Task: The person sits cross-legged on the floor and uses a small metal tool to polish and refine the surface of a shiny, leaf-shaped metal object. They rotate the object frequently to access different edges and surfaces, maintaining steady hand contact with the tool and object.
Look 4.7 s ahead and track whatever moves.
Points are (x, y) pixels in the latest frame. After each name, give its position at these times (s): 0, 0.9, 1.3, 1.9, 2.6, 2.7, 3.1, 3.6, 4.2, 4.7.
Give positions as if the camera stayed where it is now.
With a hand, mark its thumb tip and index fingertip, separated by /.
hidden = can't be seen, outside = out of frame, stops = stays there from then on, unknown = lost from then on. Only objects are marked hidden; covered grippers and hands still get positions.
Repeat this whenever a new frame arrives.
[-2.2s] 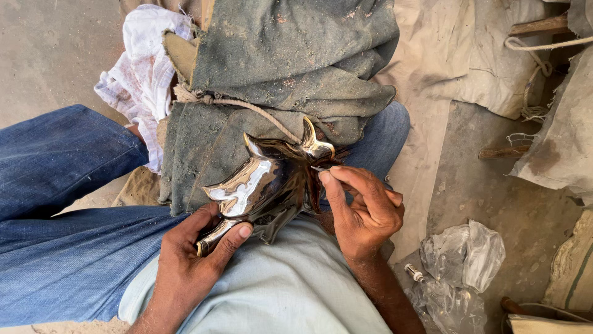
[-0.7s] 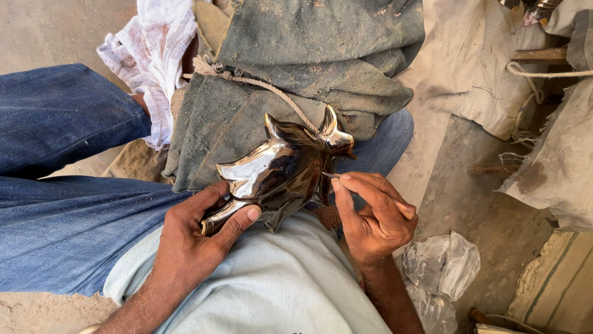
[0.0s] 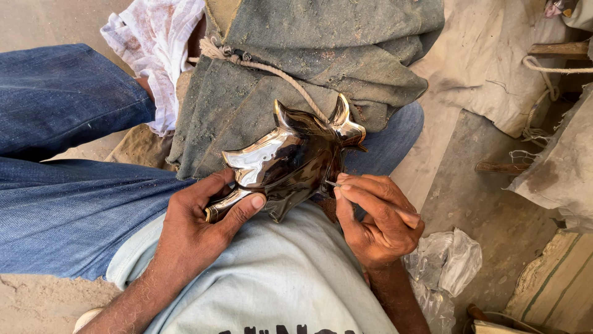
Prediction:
shiny leaf-shaped metal vase: (289, 161) (283, 160) (285, 158) (282, 159) (284, 158) (284, 159) (283, 158) (284, 155) (285, 156) (296, 134)
small metal engraving tool with wooden handle: (372, 200) (384, 174) (385, 171) (385, 169) (383, 184) (382, 185) (379, 189) (378, 198) (375, 204) (358, 237)
left hand: (258, 204)/(249, 178) (254, 202)/(248, 179) (255, 201)/(249, 180) (254, 199)/(245, 178) (254, 200)/(247, 180) (254, 200)/(246, 179) (253, 199)/(245, 177) (254, 198)/(246, 176) (253, 198)/(247, 174) (261, 172)/(239, 117)
right hand: (337, 187)/(345, 186) (358, 166)/(369, 158) (355, 161)/(369, 153) (353, 159)/(367, 151) (349, 174)/(362, 171) (350, 173)/(362, 169) (343, 180)/(355, 176) (341, 187)/(353, 185) (341, 195)/(352, 194) (338, 232)/(342, 228)

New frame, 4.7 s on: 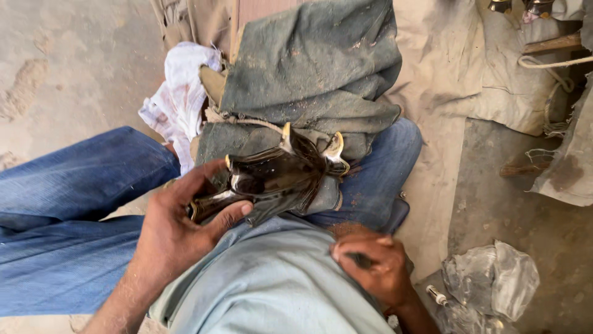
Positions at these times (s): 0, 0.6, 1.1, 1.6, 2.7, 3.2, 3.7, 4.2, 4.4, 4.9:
shiny leaf-shaped metal vase: (273, 176) (275, 130) (349, 160) (341, 168) (292, 141) (299, 123) (289, 110) (290, 112) (290, 112) (286, 107)
small metal engraving tool with wooden handle: (357, 259) (362, 248) (360, 249) (403, 172) (397, 155) (429, 138) (419, 110) (409, 99) stops
left hand: (246, 212)/(226, 171) (265, 153)/(250, 122) (332, 156)/(341, 119) (321, 161)/(336, 135) (247, 154)/(229, 96) (257, 62)/(247, 59) (251, 22)/(242, 9) (248, 25)/(238, 11) (248, 25)/(237, 14) (238, 18)/(227, 8)
right hand: (338, 256)/(339, 252) (343, 242)/(351, 236) (341, 245)/(347, 237) (406, 170)/(406, 165) (401, 161)/(406, 149) (398, 141)/(415, 121) (382, 110)/(398, 100) (374, 98)/(386, 87) (373, 96)/(384, 85) (367, 97)/(380, 87)

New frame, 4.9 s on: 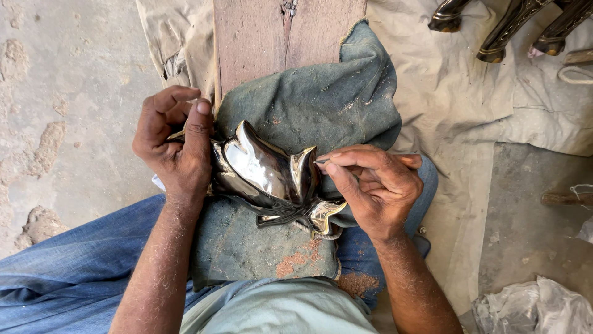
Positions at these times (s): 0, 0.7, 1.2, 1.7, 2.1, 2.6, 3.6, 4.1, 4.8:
small metal engraving tool with wooden handle: (368, 161) (369, 187) (364, 193) (362, 191) (361, 191) (359, 190) (359, 167) (348, 163) (351, 181)
left hand: (201, 103)/(191, 96) (198, 98)/(189, 94) (195, 99)/(187, 96) (192, 99)/(183, 95) (188, 99)/(176, 94) (188, 99)/(171, 92) (200, 101)/(199, 95) (196, 99)/(186, 92) (196, 98)/(183, 91)
right hand: (331, 162)/(339, 155) (333, 185)/(342, 179) (333, 188)/(340, 180) (331, 187)/(337, 180) (328, 189)/(334, 184) (323, 192)/(329, 189) (325, 171)/(337, 155) (310, 159)/(316, 152) (315, 177)/(322, 176)

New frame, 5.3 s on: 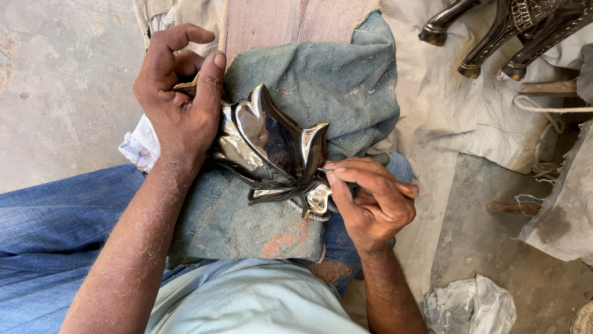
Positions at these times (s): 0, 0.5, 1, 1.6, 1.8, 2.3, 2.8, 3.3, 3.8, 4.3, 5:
shiny leaf-shaped metal vase: (259, 145) (259, 147) (256, 179) (246, 191) (249, 192) (246, 194) (244, 195) (246, 193) (244, 167) (246, 162) (243, 159)
small metal engraving tool with wooden handle: (368, 179) (366, 184) (378, 173) (329, 173) (333, 170) (325, 170) (322, 174) (315, 187) (347, 157) (335, 143) (333, 132)
left hand: (215, 55)/(203, 44) (218, 56)/(204, 43) (202, 122)/(176, 114) (188, 163)/(167, 167) (187, 171)/(169, 171) (187, 173)/(169, 171) (188, 169)/(169, 169) (191, 169)/(173, 167) (194, 107)/(179, 94) (203, 87)/(200, 73) (202, 85)/(196, 67)
right hand: (331, 171)/(341, 169) (326, 181)/(335, 180) (340, 173)/(357, 156) (298, 164)/(307, 155) (300, 162)/(309, 153) (296, 156)/(302, 150) (293, 157)/(298, 153) (288, 170)/(286, 167) (315, 154)/(320, 145) (300, 140)/(303, 131) (299, 133)/(301, 123)

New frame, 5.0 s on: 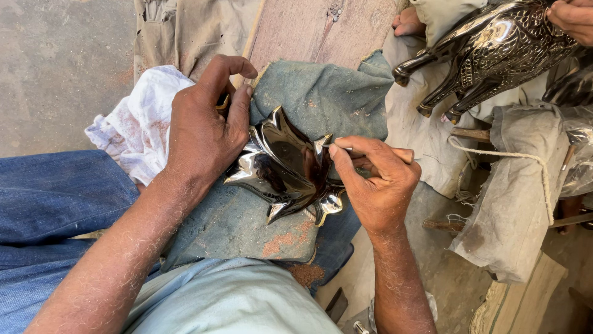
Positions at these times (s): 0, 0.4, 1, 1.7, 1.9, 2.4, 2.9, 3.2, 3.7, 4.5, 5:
shiny leaf-shaped metal vase: (278, 165) (277, 164) (276, 162) (278, 160) (278, 159) (279, 161) (268, 157) (272, 157) (275, 161) (281, 168) (281, 165)
small metal engraving tool with wooden handle: (369, 151) (366, 157) (368, 169) (374, 176) (375, 180) (376, 188) (525, 67) (467, 77) (434, 176) (376, 168) (376, 175)
left hand: (249, 88)/(248, 70) (244, 84)/(241, 63) (240, 82)/(238, 58) (243, 78)/(241, 53) (242, 77)/(241, 53) (241, 76)/(241, 52) (242, 75)/(238, 56) (245, 76)/(239, 58) (236, 77)/(238, 67) (243, 88)/(243, 73) (245, 86)/(243, 69)
right hand: (334, 147)/(341, 139) (333, 157)/(339, 151) (335, 170)/(342, 161) (339, 175)/(350, 170) (340, 179)/(351, 173) (343, 181)/(351, 182) (497, 62)/(526, 54) (443, 77)/(474, 61) (402, 179)/(422, 156) (347, 160)/(359, 154) (349, 161)/(359, 156)

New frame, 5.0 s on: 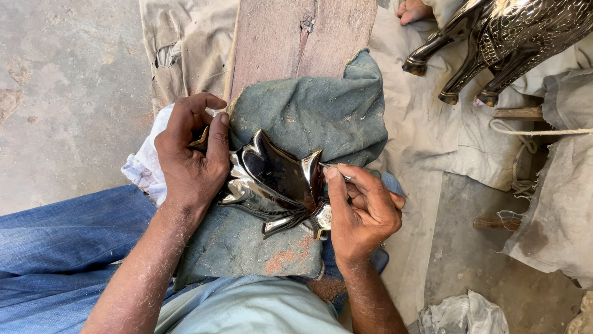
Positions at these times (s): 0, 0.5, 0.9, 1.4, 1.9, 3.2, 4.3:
small metal engraving tool with wooden handle: (362, 183) (359, 183) (358, 182) (351, 188) (356, 173) (357, 181) (358, 182)
left hand: (223, 116)/(217, 102) (221, 115)/(215, 100) (222, 114)/(215, 98) (221, 114)/(214, 98) (220, 111)/(216, 96) (214, 107)/(209, 96) (214, 105)/(208, 96)
right hand: (333, 171)/(342, 165) (331, 170)/(340, 164) (330, 169)/(338, 164) (322, 172)/(330, 168) (323, 170)/(330, 162) (324, 180)/(331, 174) (324, 182)/(333, 176)

